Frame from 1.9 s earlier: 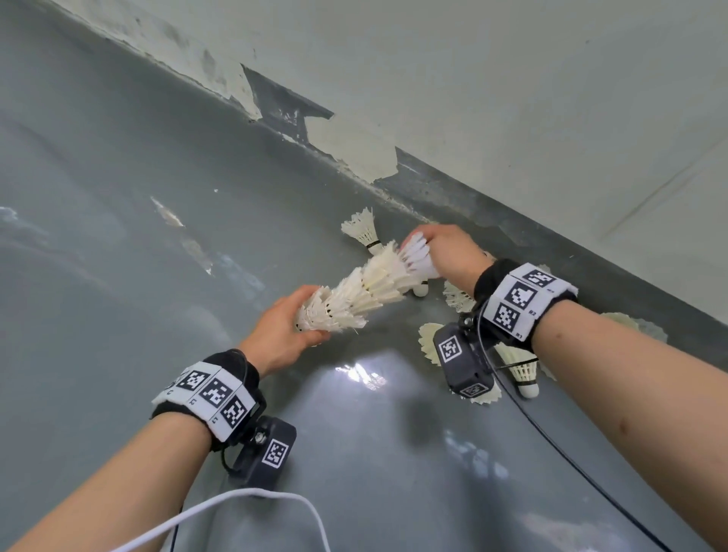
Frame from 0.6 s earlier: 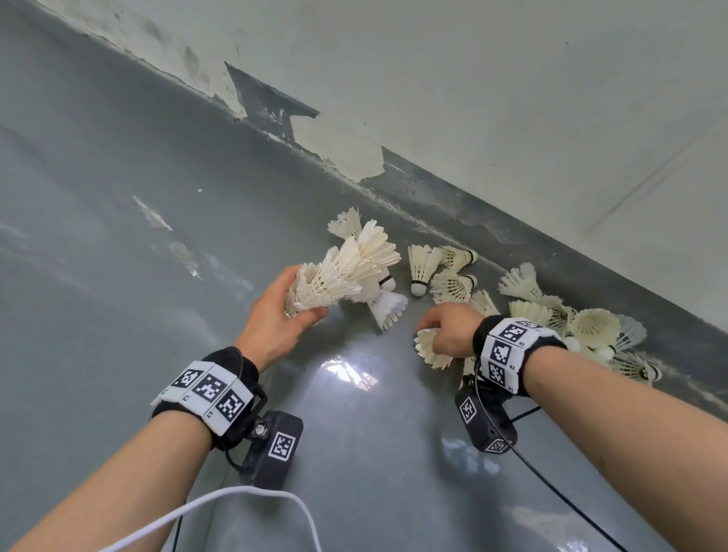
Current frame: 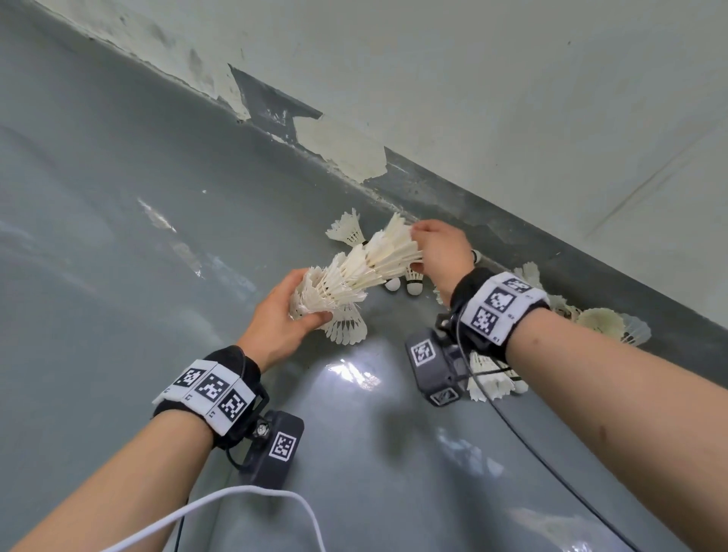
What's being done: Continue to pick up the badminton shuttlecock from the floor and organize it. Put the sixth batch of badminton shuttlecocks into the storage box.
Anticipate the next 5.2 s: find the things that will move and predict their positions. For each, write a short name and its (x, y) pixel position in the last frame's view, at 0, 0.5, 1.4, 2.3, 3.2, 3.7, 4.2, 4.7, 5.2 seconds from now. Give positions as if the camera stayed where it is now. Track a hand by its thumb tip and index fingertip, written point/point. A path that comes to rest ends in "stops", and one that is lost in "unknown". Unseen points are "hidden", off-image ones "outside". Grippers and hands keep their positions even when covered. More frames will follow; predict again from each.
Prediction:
stack of nested shuttlecocks: (353, 270) (328, 276) (311, 270) (329, 267) (540, 306) outside outside outside outside
bright white shuttlecock: (346, 326) (346, 326) (395, 244) (405, 212) (644, 249) outside outside hidden hidden
cream feather shuttlecock: (396, 237) (344, 239) hidden hidden hidden hidden hidden hidden hidden
left hand: (331, 312)/(319, 273) (320, 332)/(308, 285) (298, 317)/(289, 284) (311, 316)/(302, 282) (516, 363)/(513, 323) outside/(726, 396) outside outside outside
right hand: (409, 232)/(401, 229) (351, 235)/(337, 220) (405, 243)/(394, 243) (421, 231)/(404, 225) (618, 231)/(619, 254) outside outside outside outside

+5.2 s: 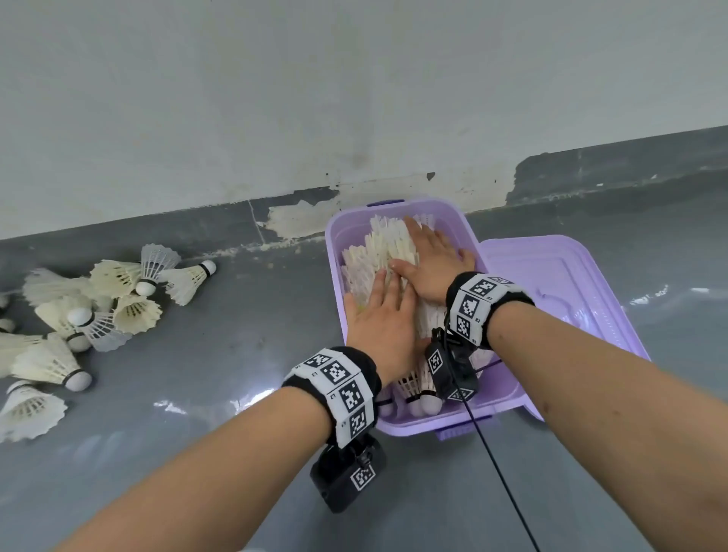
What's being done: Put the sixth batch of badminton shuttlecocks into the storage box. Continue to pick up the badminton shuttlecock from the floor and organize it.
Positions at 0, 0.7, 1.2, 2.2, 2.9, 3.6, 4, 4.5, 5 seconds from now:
white feather shuttlecock: (30, 412) (30, 412) (30, 412) outside hidden hidden hidden hidden hidden
cream feather shuttlecock: (52, 363) (52, 363) (52, 363) (52, 363) (52, 363) outside outside hidden hidden
left hand: (430, 334)/(408, 273) (236, 287)/(233, 275) outside outside outside outside outside outside outside
right hand: (395, 258)/(409, 217) (284, 221)/(302, 164) (101, 338)/(112, 305) outside outside outside outside (9, 369)/outside outside

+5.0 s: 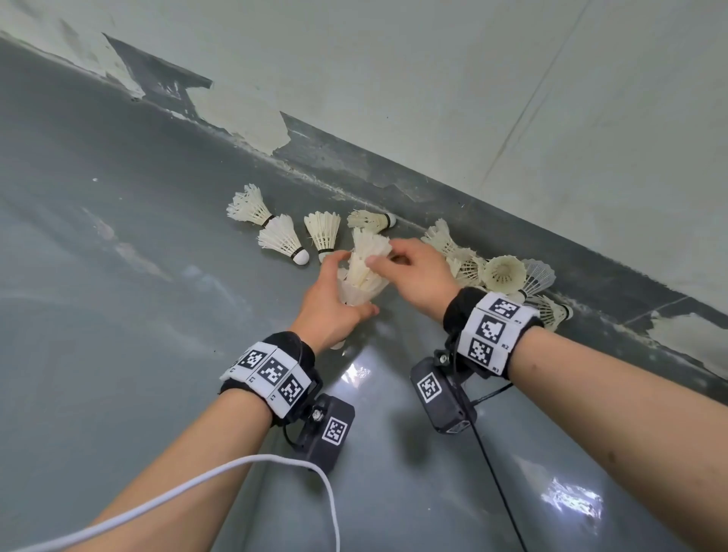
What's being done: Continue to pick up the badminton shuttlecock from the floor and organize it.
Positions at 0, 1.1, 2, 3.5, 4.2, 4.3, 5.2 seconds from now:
stack of nested shuttlecocks: (361, 277) (330, 269) (361, 265) (384, 268) (395, 276) (397, 276) (403, 266)
yellowish feather shuttlecock: (503, 274) (503, 274) (460, 256) (403, 238) hidden hidden hidden
cream feather shuttlecock: (441, 284) (441, 284) (441, 284) hidden (484, 244) (465, 238) (441, 240)
left hand: (378, 307)/(353, 252) (341, 290)/(322, 244) (369, 298)/(353, 250) (386, 308)/(375, 259) (379, 315)/(381, 268) stops
right hand: (369, 254)/(371, 266) (380, 231)/(383, 227) (450, 258)/(449, 227) (466, 239)/(475, 201) (514, 242)/(507, 229) (493, 238)/(484, 222) (459, 294)/(462, 285)

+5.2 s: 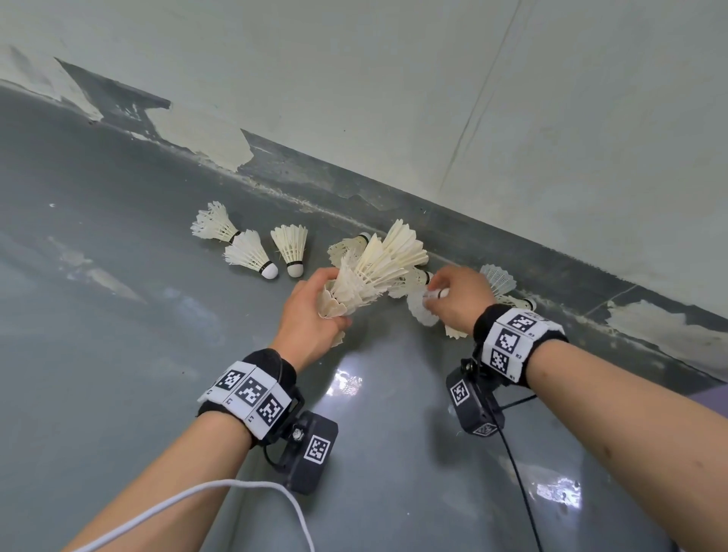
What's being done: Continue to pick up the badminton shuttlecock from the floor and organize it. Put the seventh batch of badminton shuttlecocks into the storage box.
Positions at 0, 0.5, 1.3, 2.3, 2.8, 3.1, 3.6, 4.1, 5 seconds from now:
stack of nested shuttlecocks: (369, 273) (376, 279) (405, 272) outside outside outside outside outside hidden
grey-white plastic shuttlecock: (427, 304) (420, 228) (457, 229) outside outside outside hidden hidden hidden
grey-white plastic shuttlecock: (497, 280) (497, 280) (497, 280) (497, 280) (497, 280) (497, 280) (497, 280) (497, 280) (491, 293)
left hand: (349, 319)/(344, 274) (352, 325)/(354, 281) (384, 324)/(384, 272) outside outside outside outside (719, 414)/(684, 359) (439, 314)/(478, 296)
right hand: (426, 297)/(428, 288) (434, 227)/(424, 199) (472, 223)/(445, 238) outside outside outside outside outside (501, 304)/(494, 281)

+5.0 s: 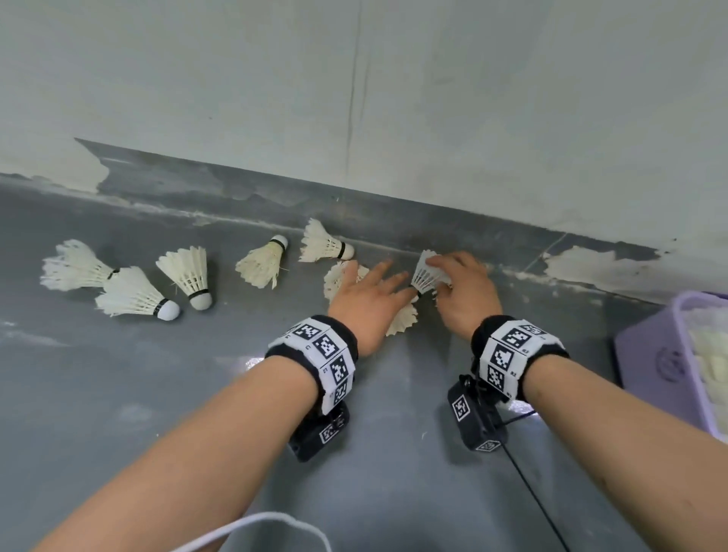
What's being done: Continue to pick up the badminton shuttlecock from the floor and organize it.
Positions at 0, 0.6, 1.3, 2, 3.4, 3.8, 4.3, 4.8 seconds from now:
stack of nested shuttlecocks: hidden hidden (404, 303) (379, 307) (280, 292) (257, 293) (262, 290) (228, 275)
grey-white plastic shuttlecock: (429, 273) (410, 269) (407, 295) hidden hidden hidden hidden hidden
cream feather shuttlecock: (400, 318) (379, 300) hidden hidden hidden hidden hidden hidden
white feather shuttlecock: (516, 307) (516, 307) (515, 294) (384, 300) hidden hidden hidden hidden
white feather shuttlecock: (339, 280) (339, 280) (339, 280) (339, 280) (291, 270) hidden hidden hidden
white feather shuttlecock: (323, 242) (323, 242) (323, 242) (323, 242) (323, 242) (314, 236) (329, 215) (238, 253)
left hand: (379, 312)/(416, 282) (393, 312)/(364, 275) (412, 322)/(404, 267) (391, 327)/(375, 259) (280, 330)/(266, 242) (251, 329)/(234, 256) (261, 323)/(242, 249) (227, 318)/(203, 281)
right hand: (441, 284)/(430, 259) (436, 265)/(429, 243) (494, 303)/(496, 281) (402, 291)/(378, 266) (290, 274)/(276, 256) (316, 288)/(291, 246) (328, 227)/(330, 227) (257, 243)/(237, 216)

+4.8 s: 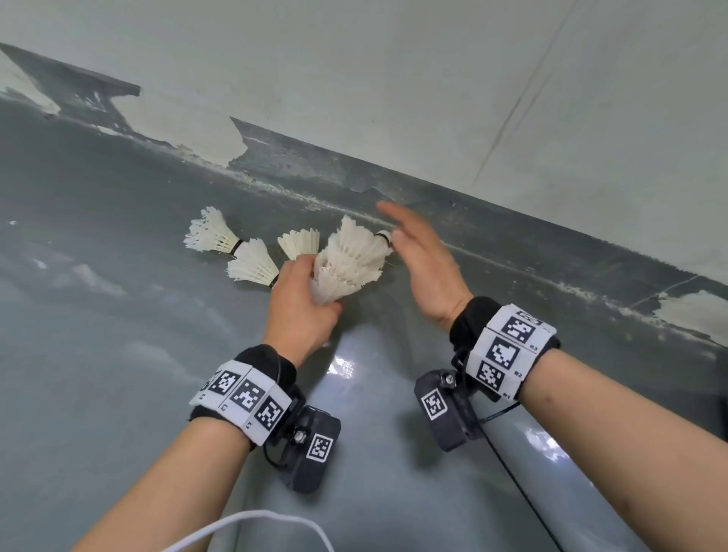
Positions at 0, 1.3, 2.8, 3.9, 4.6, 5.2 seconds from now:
stack of nested shuttlecocks: (347, 261) (278, 265) (208, 286) (139, 257) (91, 248) (94, 257)
cream feather shuttlecock: (299, 245) hidden (299, 227) (156, 206) hidden hidden
frayed white shuttlecock: (213, 232) (213, 232) (213, 232) (213, 232) (178, 189) hidden
white feather shuttlecock: (253, 263) (253, 263) (253, 263) (253, 263) (253, 263) (205, 227)
left hand: (340, 300)/(323, 262) (280, 305)/(254, 252) (210, 331)/(179, 279) (179, 299)/(124, 269) (137, 289)/(70, 262) (141, 300)/(74, 274)
right hand: (394, 236)/(377, 207) (348, 313)/(410, 287) (298, 211)/(305, 210) (239, 230)/(226, 196) (159, 214)/(171, 161) (206, 246)/(220, 220)

